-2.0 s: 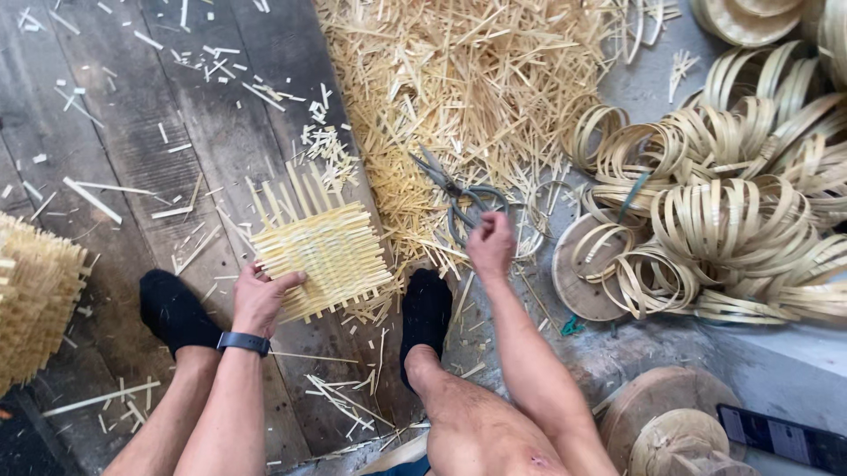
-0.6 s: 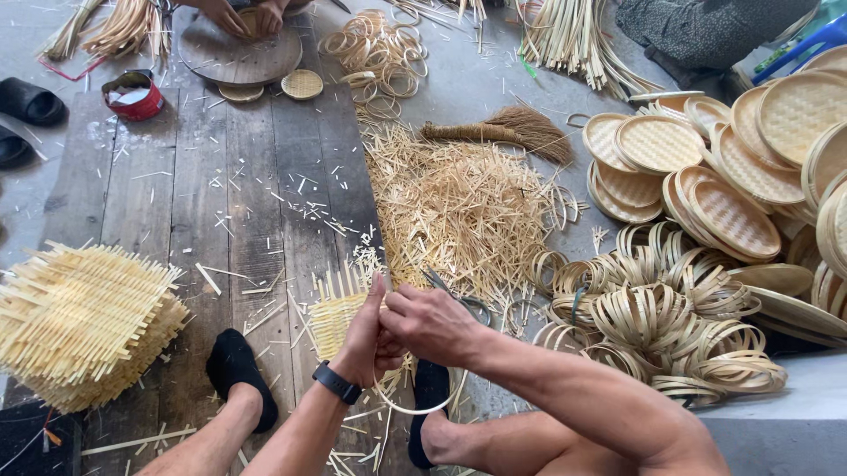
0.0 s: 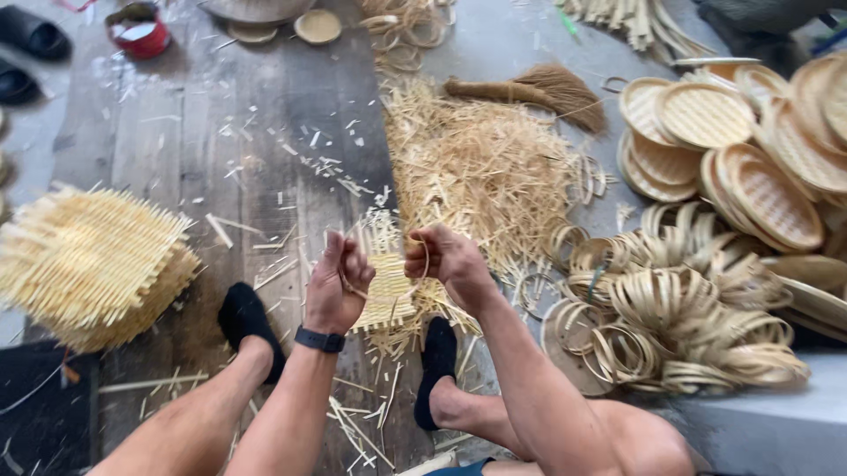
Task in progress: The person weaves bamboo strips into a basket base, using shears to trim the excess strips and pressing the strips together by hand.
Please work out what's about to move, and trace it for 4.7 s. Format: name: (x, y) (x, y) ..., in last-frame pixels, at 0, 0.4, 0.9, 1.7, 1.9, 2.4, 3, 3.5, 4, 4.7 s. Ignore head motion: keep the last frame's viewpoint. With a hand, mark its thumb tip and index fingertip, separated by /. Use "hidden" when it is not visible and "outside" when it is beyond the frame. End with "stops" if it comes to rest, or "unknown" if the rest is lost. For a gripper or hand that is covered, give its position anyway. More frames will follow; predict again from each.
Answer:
woven bamboo mat: (384, 288) (384, 288) (384, 288) (384, 288) (384, 288) (363, 271) (370, 278) (368, 275) (380, 270) (377, 274)
thin bamboo hoop: (386, 268) (392, 296) (389, 299) (373, 288) (369, 283) (368, 287) (371, 291) (372, 289) (381, 282) (378, 285)
left hand: (340, 236)/(361, 258) (366, 246)/(365, 262) (365, 250)/(359, 264) (340, 254)/(344, 264) (341, 272)/(337, 270) (340, 285)/(336, 283) (344, 290)/(337, 285) (345, 288)/(338, 285) (376, 253)/(376, 250) (373, 255)/(370, 258)
right hand: (428, 240)/(413, 245) (423, 251)/(410, 265) (407, 244)/(415, 271) (401, 270)/(402, 264) (395, 276)/(398, 273) (395, 277)/(397, 271) (397, 285)/(401, 280) (399, 283)/(402, 279) (370, 309)/(367, 317) (394, 266)/(405, 281)

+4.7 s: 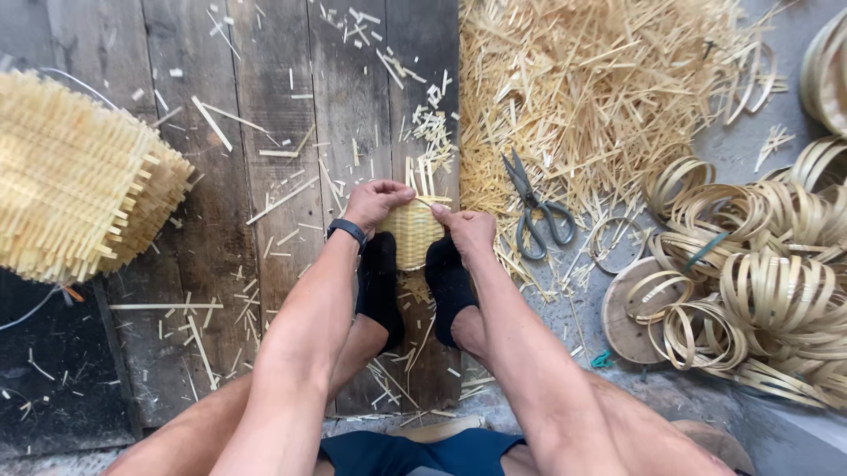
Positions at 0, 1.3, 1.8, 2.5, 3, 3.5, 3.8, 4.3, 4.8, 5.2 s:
metal shears: (532, 206) (527, 225) (505, 267) (478, 240) (475, 233) (483, 232) stops
woven bamboo mat: (416, 227) (428, 209) (419, 197) (420, 215) (406, 206) (415, 212) (417, 210) (420, 208) (427, 212) (418, 221)
round wooden mold with square knob: hidden (425, 211) (416, 197) (423, 221) (406, 214) (420, 224) (419, 224) (421, 224) (425, 237) (418, 234)
left hand: (412, 194)/(408, 194) (407, 235)/(413, 222) (422, 221)/(424, 183) (430, 244)/(427, 221) (399, 234)/(415, 209) (424, 238)/(410, 208) (417, 239)/(424, 211) (423, 246)/(427, 221) (424, 242)/(437, 231) (427, 251)/(418, 220)
right hand: (436, 211)/(447, 230) (533, 268)/(550, 245) (500, 293)/(527, 294) (483, 255)/(508, 245) (496, 245)/(503, 237) (499, 242)/(511, 238) (502, 243)/(512, 239) (495, 242)/(511, 234) (488, 251)/(510, 241) (490, 253)/(515, 242)

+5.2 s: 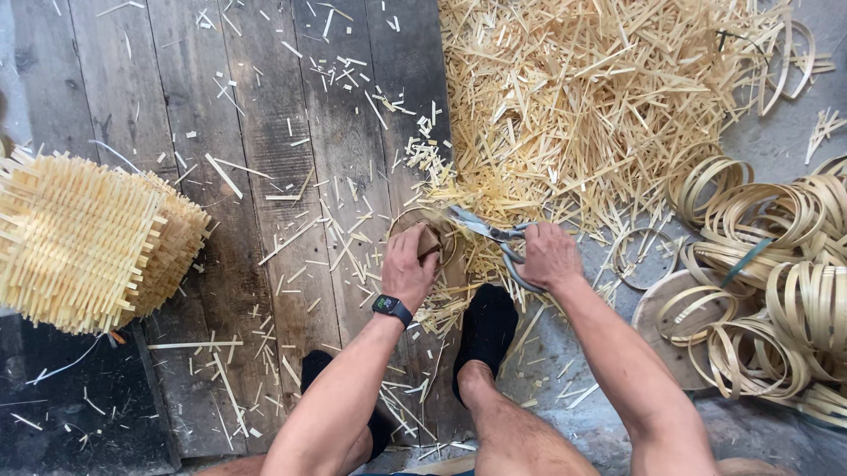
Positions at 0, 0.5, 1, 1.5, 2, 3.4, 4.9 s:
metal shears: (496, 235) (500, 230) (497, 248) (560, 227) (532, 214) stops
woven bamboo mat: (423, 225) hidden hidden hidden hidden (414, 258) outside
round wooden mold with square knob: (423, 238) (426, 239) (435, 241) (436, 245) (441, 256) (433, 270) (395, 229)
woven bamboo mat: hidden hidden hidden hidden hidden (43, 237) (139, 198)
left hand: (434, 255)/(422, 225) (430, 259)/(435, 227) (446, 262)/(439, 229) (422, 219)/(405, 204) (428, 226)/(430, 222) (386, 231)/(397, 249) (233, 243)/(226, 230)
right hand: (505, 251)/(534, 238) (514, 242)/(530, 245) (508, 270)/(530, 252) (540, 256)/(590, 239) (469, 250)/(473, 236) (450, 261)/(450, 271) (458, 238)/(435, 242)

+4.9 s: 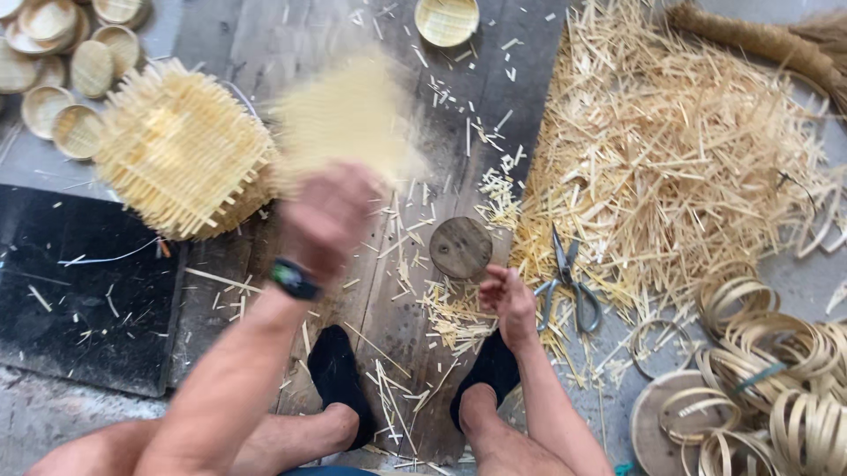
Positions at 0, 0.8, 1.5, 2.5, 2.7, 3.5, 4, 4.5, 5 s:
woven bamboo mat: (347, 126) (469, 259) (499, 262) stops
thin bamboo hoop: (662, 349) (662, 349) (679, 364) (529, 366) (525, 360) (516, 250) (493, 305) (492, 307) (489, 282)
left hand: (358, 194)/(362, 182) (435, 265)/(431, 256) (441, 254)/(419, 229) (507, 244)/(507, 296) (502, 243)/(491, 297) (452, 198)/(474, 221) (481, 229)/(469, 247) (485, 240)/(470, 252) (473, 222)/(470, 240)
right hand: (514, 274)/(489, 272) (485, 278)/(493, 270) (649, 364)/(650, 365) (516, 314)/(516, 294) (510, 309)/(512, 295) (562, 255)/(537, 257) (540, 242)/(548, 277) (529, 250)/(545, 283) (532, 254)/(528, 275)

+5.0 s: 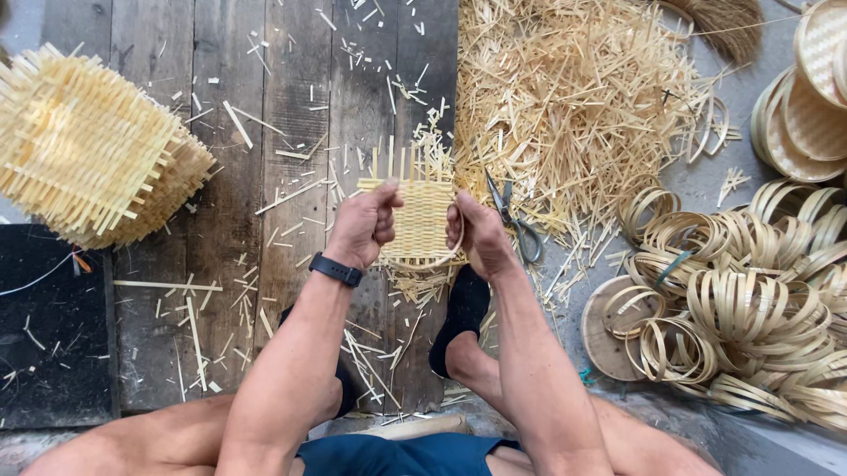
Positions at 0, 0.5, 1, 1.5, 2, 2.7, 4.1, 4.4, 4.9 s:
metal shears: (511, 221) (511, 221) (511, 221) (511, 221) (511, 221) (511, 221) (495, 232) (503, 236) (529, 250)
thin bamboo hoop: (421, 238) (405, 224) (403, 227) (404, 224) (411, 220) (413, 228) hidden hidden hidden
left hand: (391, 185)/(393, 203) (371, 221)/(371, 215) (369, 221)/(368, 215) (372, 223)/(367, 216) (405, 191)/(403, 185) (410, 192)/(405, 197) (407, 255)/(416, 239) (411, 253)/(418, 220) (415, 251)/(418, 220)
right hand: (454, 203)/(454, 225) (434, 222)/(437, 217) (437, 221)/(439, 217) (436, 222)/(439, 217) (400, 250)/(398, 268) (434, 206)/(438, 217) (485, 266)/(518, 241) (510, 273)/(521, 256) (528, 264)/(532, 264)

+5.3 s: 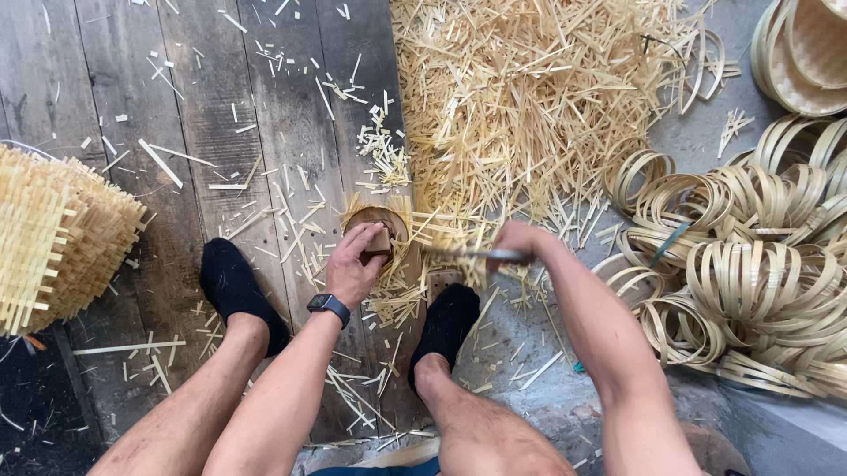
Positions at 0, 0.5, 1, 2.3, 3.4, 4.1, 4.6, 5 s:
metal shears: (483, 254) (497, 245) (439, 249) (453, 241) (456, 245) (444, 242) (455, 237) (500, 213)
round wooden mold with square knob: (377, 235) (374, 224) (378, 241) (387, 245) (389, 256) (385, 253) (384, 254) (390, 260)
left hand: (383, 259)/(380, 224) (387, 253)/(378, 221) (395, 258)/(383, 227) (381, 262)/(393, 238) (402, 266)/(401, 241) (400, 260)/(372, 231) (392, 268)/(383, 236) (372, 238)/(369, 233)
right hand: (486, 267)/(494, 269) (485, 267)/(510, 268) (447, 265)/(473, 262) (477, 244)/(487, 238) (473, 249)/(495, 240) (457, 252)/(482, 248) (471, 249)/(487, 254) (452, 251)/(466, 228)

